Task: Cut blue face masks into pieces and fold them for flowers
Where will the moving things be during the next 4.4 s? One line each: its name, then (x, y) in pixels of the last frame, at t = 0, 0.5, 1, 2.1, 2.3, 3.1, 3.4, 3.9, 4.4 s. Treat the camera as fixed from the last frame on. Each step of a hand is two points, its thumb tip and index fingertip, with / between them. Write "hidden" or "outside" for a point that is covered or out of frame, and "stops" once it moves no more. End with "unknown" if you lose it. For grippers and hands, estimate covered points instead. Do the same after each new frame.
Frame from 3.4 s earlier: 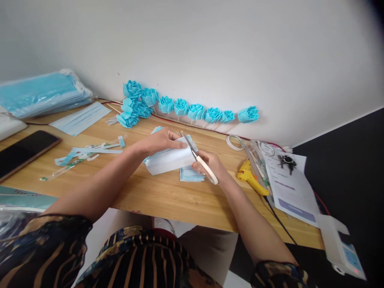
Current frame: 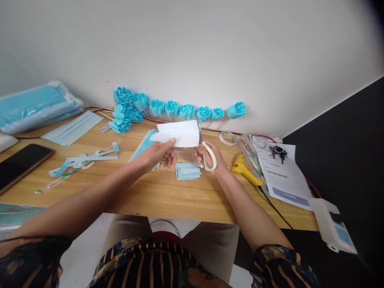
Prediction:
blue and white face mask: (177, 134) (170, 126) (168, 104) (181, 107) (180, 107) (180, 109) stops
left hand: (179, 137)/(179, 156) (180, 123)/(180, 123) (186, 116)/(182, 113) (194, 124)/(189, 116) stops
right hand: (196, 144)/(198, 150) (187, 150)/(190, 151) (190, 149)/(187, 146) (194, 147)/(188, 142) (194, 146)/(188, 143) (194, 146)/(189, 143) (193, 146)/(189, 143) stops

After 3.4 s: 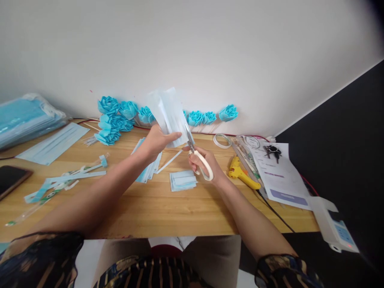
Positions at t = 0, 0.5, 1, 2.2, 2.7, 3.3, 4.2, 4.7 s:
blue and white face mask: (169, 117) (169, 118) (168, 118) (172, 124) (173, 125) (173, 125) (176, 131) (175, 132)
left hand: (184, 133)/(181, 126) (183, 133)/(180, 126) (184, 133)/(181, 126) (187, 137)/(183, 133) stops
right hand: (185, 156)/(182, 151) (185, 157)/(182, 152) (184, 158)/(182, 152) (184, 156)/(188, 158) (184, 156)/(192, 161) (183, 157)/(191, 162) (184, 156)/(192, 165) (183, 155)/(191, 162)

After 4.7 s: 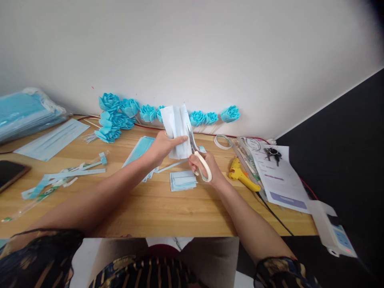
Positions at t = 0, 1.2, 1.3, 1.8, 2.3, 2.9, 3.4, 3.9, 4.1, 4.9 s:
white-handled scissors: (197, 155) (190, 160) (190, 162) (189, 162) (200, 154) (202, 166) (195, 162) (192, 164) stops
blue and white face mask: (177, 131) (165, 139) (164, 141) (164, 145) (149, 137) (143, 132) (159, 141) (157, 142) (160, 142) (164, 147)
left hand: (190, 137)/(185, 136) (177, 139)/(173, 139) (174, 140)/(171, 139) (172, 141)/(172, 142) (156, 132)/(153, 129) (149, 128)/(147, 124) (165, 139)/(165, 136) (164, 138)/(165, 138) (166, 139)/(168, 140) (172, 143)/(171, 142)
right hand: (185, 154)/(192, 162) (177, 166)/(186, 168) (176, 167)/(184, 168) (177, 166)/(174, 160) (191, 156)/(195, 150) (196, 174)/(195, 163) (184, 169)/(179, 161) (180, 171)/(183, 173) (183, 167)/(187, 175) (178, 168)/(180, 146)

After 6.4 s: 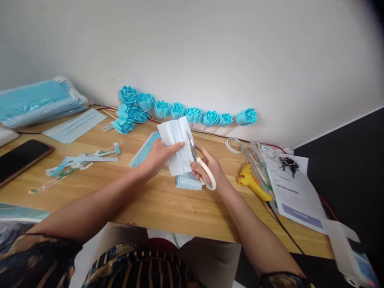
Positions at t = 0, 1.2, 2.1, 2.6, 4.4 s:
blue and white face mask: (177, 146) (176, 149) (179, 154) (180, 152) hidden

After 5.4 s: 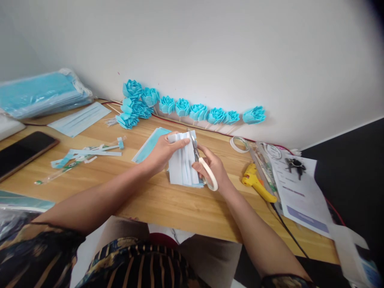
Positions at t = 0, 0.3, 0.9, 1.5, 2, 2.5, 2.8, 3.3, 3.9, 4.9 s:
white-handled scissors: (201, 162) (200, 161) (201, 162) (202, 161) (203, 161) (207, 158) (205, 160) (202, 161) (202, 160) (215, 153)
blue and white face mask: (183, 158) (182, 157) (182, 161) (182, 161) (181, 160) (180, 158) (180, 158) (181, 161) (181, 161) (173, 148)
left hand: (193, 139)/(185, 142) (192, 138)/(184, 142) (195, 142)/(186, 144) (195, 142)/(187, 144) (192, 140)/(184, 143) (189, 137)/(181, 141) (188, 136)/(181, 140) (193, 139)/(185, 143) (194, 140)/(185, 144) (179, 126)/(175, 129)
right hand: (187, 164)/(189, 145) (187, 164)/(189, 144) (191, 163)/(189, 146) (188, 162)/(191, 145) (188, 163)/(191, 144) (194, 158)/(196, 142) (192, 161)/(193, 143) (189, 162)/(190, 145) (189, 161)/(190, 145) (208, 150)/(205, 137)

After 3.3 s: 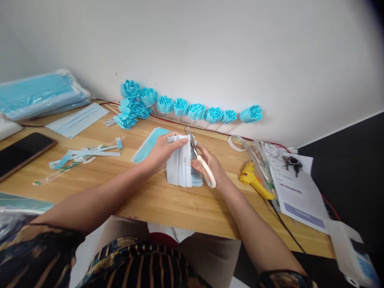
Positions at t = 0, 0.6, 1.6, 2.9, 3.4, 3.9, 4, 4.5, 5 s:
white-handled scissors: (200, 159) (200, 159) (213, 151) (228, 156) (228, 148) (223, 148) (222, 147) (215, 150) (213, 151)
blue and white face mask: (179, 160) (179, 160) (172, 147) (150, 145) stops
thin mask edge strip: hidden hidden (198, 151) (194, 130) (75, 30) (55, 84) (51, 94) (113, 143) (107, 138)
left hand: (191, 138)/(183, 143) (192, 139)/(183, 143) (177, 126)/(173, 129) (209, 101)/(197, 111) outside unknown
right hand: (188, 160)/(188, 145) (187, 160)/(189, 144) (205, 149)/(203, 136) (248, 144)/(207, 136) (235, 135)/(214, 130) (227, 135)/(211, 134) (227, 135)/(211, 134) (215, 139)/(202, 138) (212, 142)/(202, 139)

